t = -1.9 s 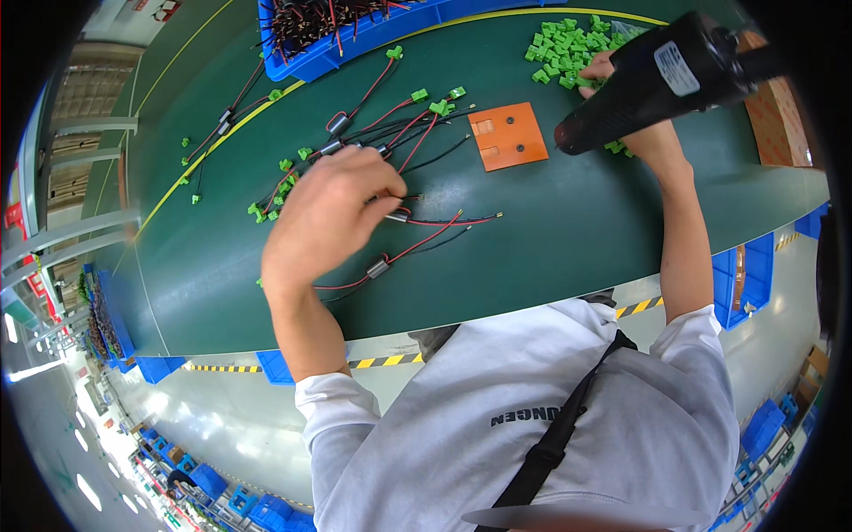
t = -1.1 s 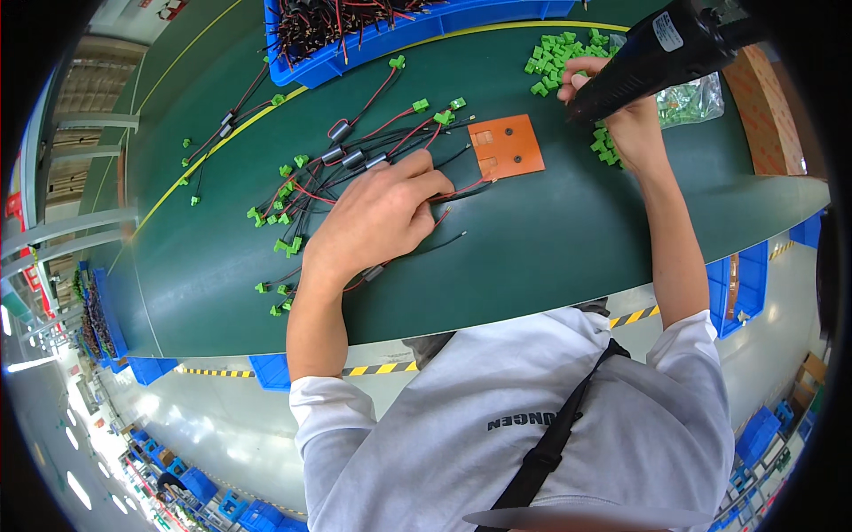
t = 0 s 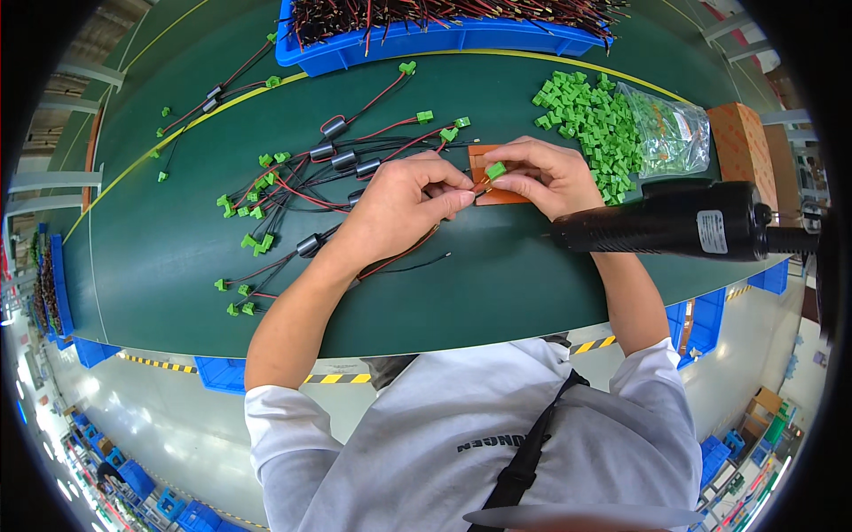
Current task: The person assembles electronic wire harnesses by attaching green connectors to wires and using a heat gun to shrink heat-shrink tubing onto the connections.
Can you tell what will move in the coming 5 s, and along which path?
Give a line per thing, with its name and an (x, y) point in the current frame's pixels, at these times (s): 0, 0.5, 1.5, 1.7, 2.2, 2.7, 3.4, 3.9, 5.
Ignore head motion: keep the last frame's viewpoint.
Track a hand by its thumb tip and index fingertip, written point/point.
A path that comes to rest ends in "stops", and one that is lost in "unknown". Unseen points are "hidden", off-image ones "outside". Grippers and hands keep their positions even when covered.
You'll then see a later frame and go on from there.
black electric screwdriver: (672, 222) (672, 222) (672, 222) (672, 222) (672, 222) (672, 222) (672, 222) (672, 222) (596, 125)
green connector: (495, 170) (492, 171) (488, 176) (490, 174) (491, 175) (490, 180) (481, 187) stops
left hand: (465, 198)/(468, 189) (469, 196)/(470, 188) (468, 198)/(464, 192) (469, 190)/(464, 186) (471, 192)/(466, 193) (468, 193)/(464, 196) (469, 195)/(461, 194) (464, 187)/(456, 184) (468, 181)/(459, 182)
right hand: (498, 180)/(488, 158) (498, 181)/(489, 159) (500, 184)/(491, 164) (503, 181)/(493, 162) (504, 180)/(493, 163) (504, 183)/(492, 166) (492, 197)/(491, 183) (565, 143)/(547, 102) (532, 109)/(546, 96)

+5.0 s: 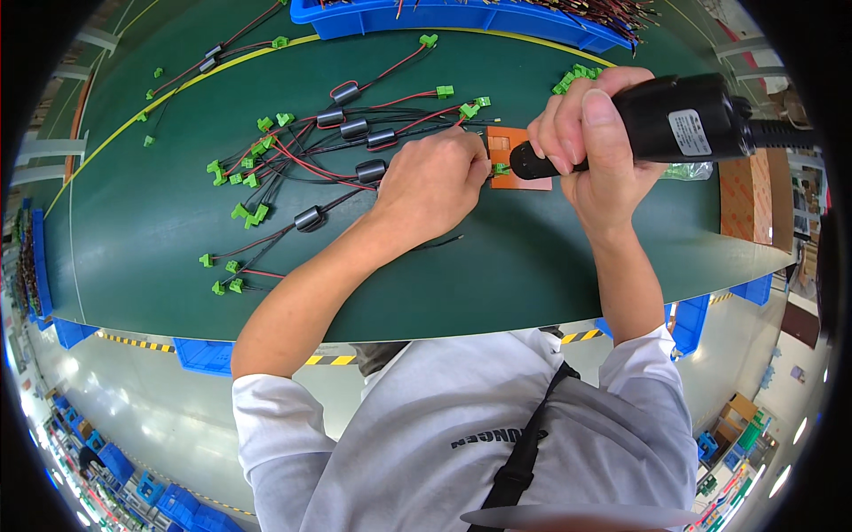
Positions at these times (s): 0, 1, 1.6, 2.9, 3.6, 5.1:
black electric screwdriver: (646, 125) (649, 119) (655, 108) (671, 215) stops
red and black wire harness: (415, 249) (415, 249) (415, 249) (435, 213) (434, 192) (369, 175)
green connector: (499, 169) (500, 168) (491, 171) (475, 124) stops
green connector: hidden hidden hidden hidden (653, 140) (504, 168)
left hand: (481, 163)/(471, 163) (480, 167)/(467, 164) (479, 169)/(468, 169) (422, 214)/(425, 202) (457, 194)/(450, 186) (479, 174)/(472, 181)
right hand: (580, 98)/(595, 88) (592, 98)/(594, 71) (540, 88)/(554, 84) (627, 192)/(632, 183) (663, 145)/(655, 129) (510, 181)/(506, 161)

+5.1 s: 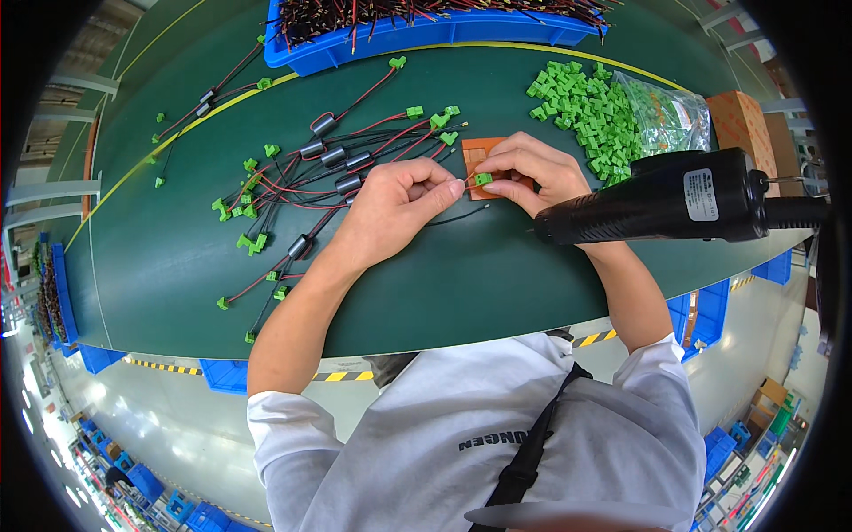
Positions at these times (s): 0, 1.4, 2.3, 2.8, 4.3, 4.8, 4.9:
black electric screwdriver: (659, 199) (659, 199) (645, 138) (603, 120) (586, 107) (674, 151) (667, 149)
red and black wire harness: (354, 201) (356, 199) (359, 198) (359, 198) (362, 196) (382, 226) (382, 226)
left hand: (458, 187)/(455, 194) (460, 182)/(450, 178) (461, 182)/(452, 181) (463, 182)/(454, 180) (464, 180)/(454, 176) (436, 276)/(442, 248) (398, 271)/(398, 245)
right hand: (491, 189)/(483, 171) (486, 186)/(485, 170) (577, 120)/(595, 67) (518, 111)/(536, 83) (509, 93)/(522, 75) (663, 134)/(660, 81) (657, 134)/(656, 86)

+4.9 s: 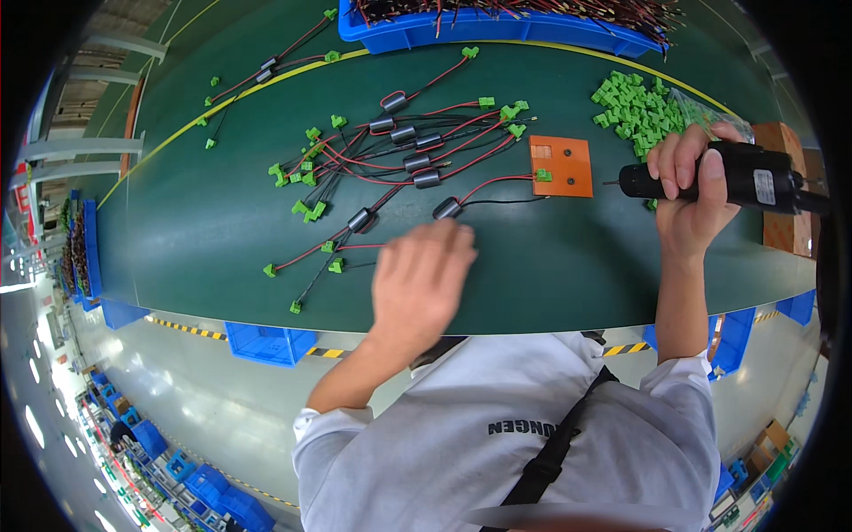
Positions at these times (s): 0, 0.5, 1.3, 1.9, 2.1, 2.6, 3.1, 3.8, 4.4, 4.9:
black electric screwdriver: (719, 174) (713, 193) stops
red and black wire harness: (359, 219) (357, 209) hidden hidden (454, 168) (458, 151) (427, 177) (420, 176) stops
green connector: hidden hidden hidden hidden hidden hidden (597, 121) (563, 158) (560, 165) (560, 170)
left hand: (456, 255)/(462, 229) (386, 198)/(395, 171) (406, 221)/(395, 191) (494, 173)/(499, 149) (502, 173)/(510, 146) (474, 155)/(473, 150) (522, 181)/(518, 183) (528, 184)/(524, 174) (535, 184)/(534, 184) (529, 181)/(524, 184)
right hand: (713, 160)/(716, 116) (740, 168)/(679, 106) (642, 134)/(637, 122) (635, 142)/(638, 132) (621, 143)/(631, 132) (610, 133)/(610, 118) (599, 127)/(593, 110) (559, 169)/(547, 145) (561, 168)/(551, 153) (566, 176)/(557, 162)

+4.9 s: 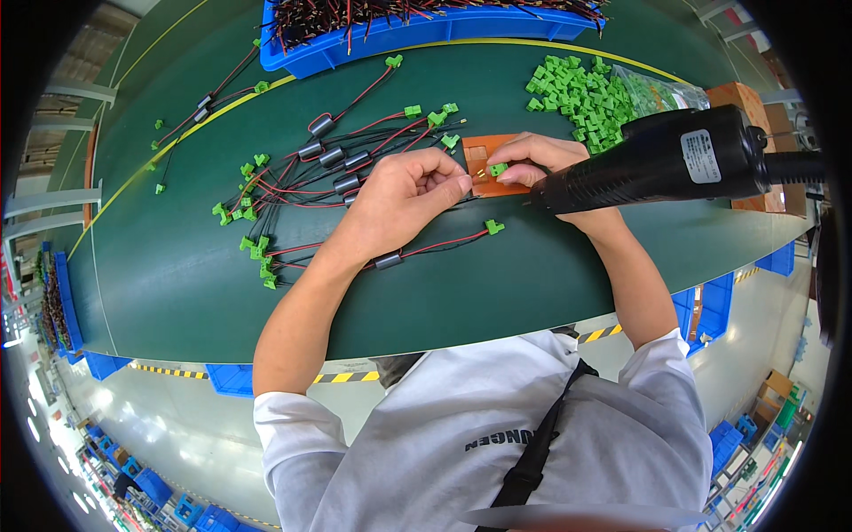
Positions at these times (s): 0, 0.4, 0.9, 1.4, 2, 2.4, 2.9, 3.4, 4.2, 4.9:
black electric screwdriver: (659, 162) (659, 162) (659, 162) (659, 162) (645, 139) (601, 119) (582, 112) (603, 106) (573, 85) (683, 147)
red and black wire harness: (351, 201) (352, 199) (353, 201) (357, 199) (359, 198) (361, 197) (362, 197) (360, 198) (358, 195) (385, 226)
green connector: (497, 169) (490, 174) (483, 180) stops
left hand: (465, 186)/(461, 188) (468, 186)/(464, 189) (467, 187)/(462, 190) (466, 181)/(456, 180) (463, 177)/(454, 177) (464, 176)/(455, 178) (465, 175)/(456, 177) (465, 176)/(454, 178) (464, 173)/(455, 175) (409, 278)/(401, 228)
right hand: (504, 174)/(493, 160) (495, 182)/(486, 162) (486, 188)/(490, 169) (485, 189)/(486, 175) (589, 141)/(596, 51) (555, 105)/(547, 58) (529, 110)/(529, 86) (554, 105)/(544, 58) (497, 87)/(504, 66) (653, 129)/(668, 96)

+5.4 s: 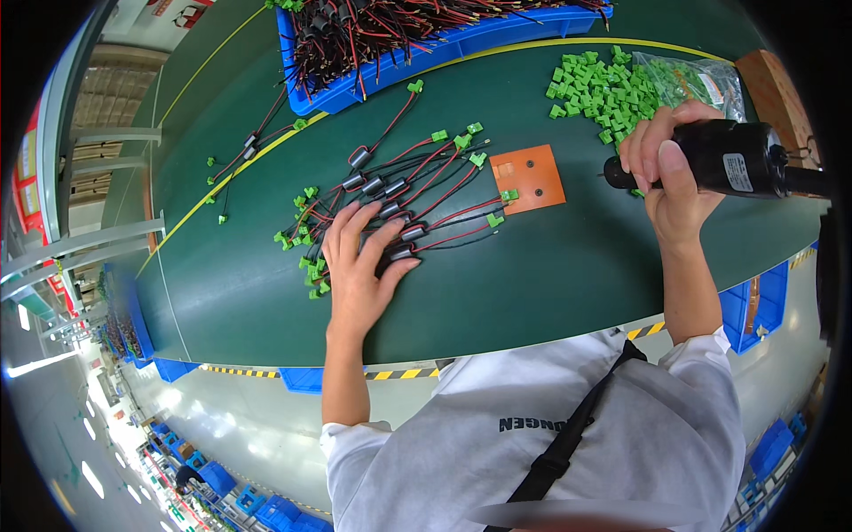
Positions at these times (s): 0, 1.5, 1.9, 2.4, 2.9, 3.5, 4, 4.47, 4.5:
black electric screwdriver: (702, 158) (707, 205) (700, 197) (699, 185) (692, 179) (675, 178) (621, 178) stops
bunch of wire harnesses with green connectors: (381, 209) (370, 176) (311, 250) (264, 172) (271, 149) stops
blue bin of wires: (426, 31) (426, 31) (426, 31) (426, 31) (426, 31) (426, 31) (426, 31) outside outside
left hand: (409, 259)/(390, 220) (427, 201)/(380, 131) (341, 262)/(308, 222) (288, 187)/(269, 148) (245, 122)/(237, 99) outside (272, 37)/(278, 48) (297, 46)/(307, 60) (298, 46)/(308, 59)
right hand: (661, 147)/(677, 104) (672, 207)/(698, 171) (672, 201)/(690, 157) (668, 180)/(687, 147) (659, 179)/(684, 149) (635, 182)/(656, 151) (654, 70)/(637, 59) (595, 13)/(581, 17) (592, 4)/(578, 8)

